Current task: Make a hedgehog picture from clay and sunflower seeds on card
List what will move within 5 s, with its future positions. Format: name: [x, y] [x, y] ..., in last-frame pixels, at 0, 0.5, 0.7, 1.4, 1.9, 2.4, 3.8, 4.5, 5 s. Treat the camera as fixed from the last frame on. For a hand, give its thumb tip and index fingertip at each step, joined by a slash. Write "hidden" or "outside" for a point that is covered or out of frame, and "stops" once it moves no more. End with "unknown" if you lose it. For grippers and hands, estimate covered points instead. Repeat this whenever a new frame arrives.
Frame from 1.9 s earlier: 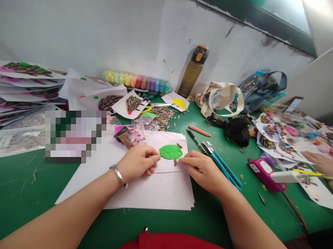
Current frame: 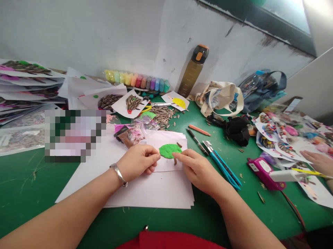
left hand: [164, 157]/[160, 162] [164, 156]/[159, 162] [163, 156]/[159, 161] [163, 154]/[159, 162] [161, 148]/[159, 158] [155, 135]/[160, 151] [162, 144]/[163, 151] [161, 140]/[160, 149] [160, 141]/[159, 147]
right hand: [185, 164]/[171, 158] [185, 164]/[172, 162] [187, 164]/[173, 158] [188, 165]/[174, 164] [188, 161]/[176, 159] [155, 157]/[150, 151] [171, 146]/[169, 139] [177, 141]/[172, 143] [175, 142]/[170, 146]

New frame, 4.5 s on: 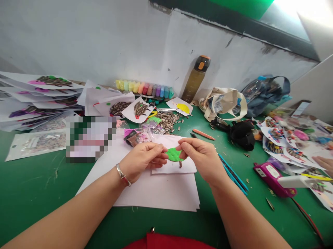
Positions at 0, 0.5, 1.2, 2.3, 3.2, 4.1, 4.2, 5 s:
left hand: [168, 143]/[167, 151] [167, 143]/[166, 150] [166, 143]/[165, 149] [164, 140]/[163, 147] [168, 145]/[167, 151] [166, 152]/[167, 161] [166, 152]/[165, 163] [165, 151]/[163, 162]
right hand: [183, 144]/[178, 146] [181, 145]/[176, 149] [176, 149]/[177, 150] [176, 150]/[171, 146] [176, 150]/[174, 153] [176, 151]/[172, 156] [177, 152]/[173, 155] [179, 151]/[178, 158]

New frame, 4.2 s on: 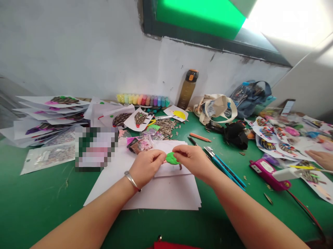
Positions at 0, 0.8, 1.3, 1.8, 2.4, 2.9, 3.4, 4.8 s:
right hand: [176, 154]/[173, 158] [178, 154]/[178, 160] [179, 155]/[175, 153] [179, 157]/[175, 160] [178, 159]/[178, 165] [173, 163]/[178, 170] [177, 162]/[173, 165] [178, 166]/[175, 170]

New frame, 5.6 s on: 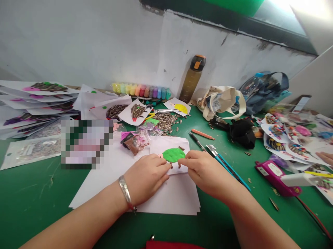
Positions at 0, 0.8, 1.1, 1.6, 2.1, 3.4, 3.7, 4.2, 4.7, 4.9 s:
right hand: [190, 166]/[179, 168] [192, 168]/[179, 167] [191, 169]/[181, 170] [195, 167]/[180, 164] [194, 171]/[180, 168] [188, 173]/[171, 163] [189, 173]/[171, 163] [195, 171]/[177, 163] [198, 171]/[180, 166] [198, 171]/[180, 165]

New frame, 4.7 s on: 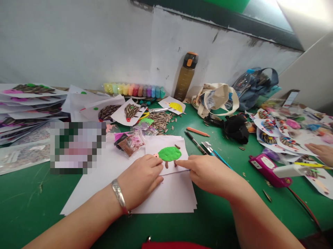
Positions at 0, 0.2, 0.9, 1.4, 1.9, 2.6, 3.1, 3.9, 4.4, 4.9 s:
right hand: [193, 169]/[175, 165] [193, 169]/[176, 164] [192, 170]/[174, 164] [191, 172]/[174, 167] [192, 169]/[174, 164] [190, 173]/[180, 170] [190, 173]/[180, 170] [182, 172]/[171, 167] [180, 173]/[168, 166] [176, 174]/[166, 172]

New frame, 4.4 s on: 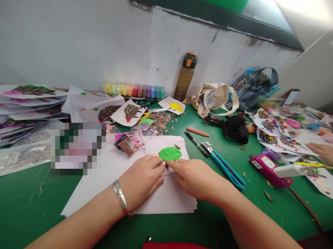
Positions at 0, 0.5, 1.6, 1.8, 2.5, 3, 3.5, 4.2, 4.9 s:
striped sunflower seed: [177, 147] [177, 147] [177, 147] [177, 147] [177, 147] [177, 146] [180, 159] [180, 164] [178, 167]
left hand: [164, 177]/[167, 171] [165, 177]/[166, 175] [164, 177]/[162, 178] [163, 178]/[162, 178] [163, 178]/[166, 174] [164, 180]/[163, 179] [164, 182]/[168, 180] [166, 183]/[168, 181] [165, 185]/[167, 182]
right hand: [180, 173]/[169, 166] [176, 174]/[166, 172] [180, 169]/[166, 162] [184, 164]/[169, 157] [189, 172]/[179, 170] [180, 147]/[178, 150] [184, 162]/[181, 166] [185, 166]/[181, 169] [183, 169]/[185, 177]

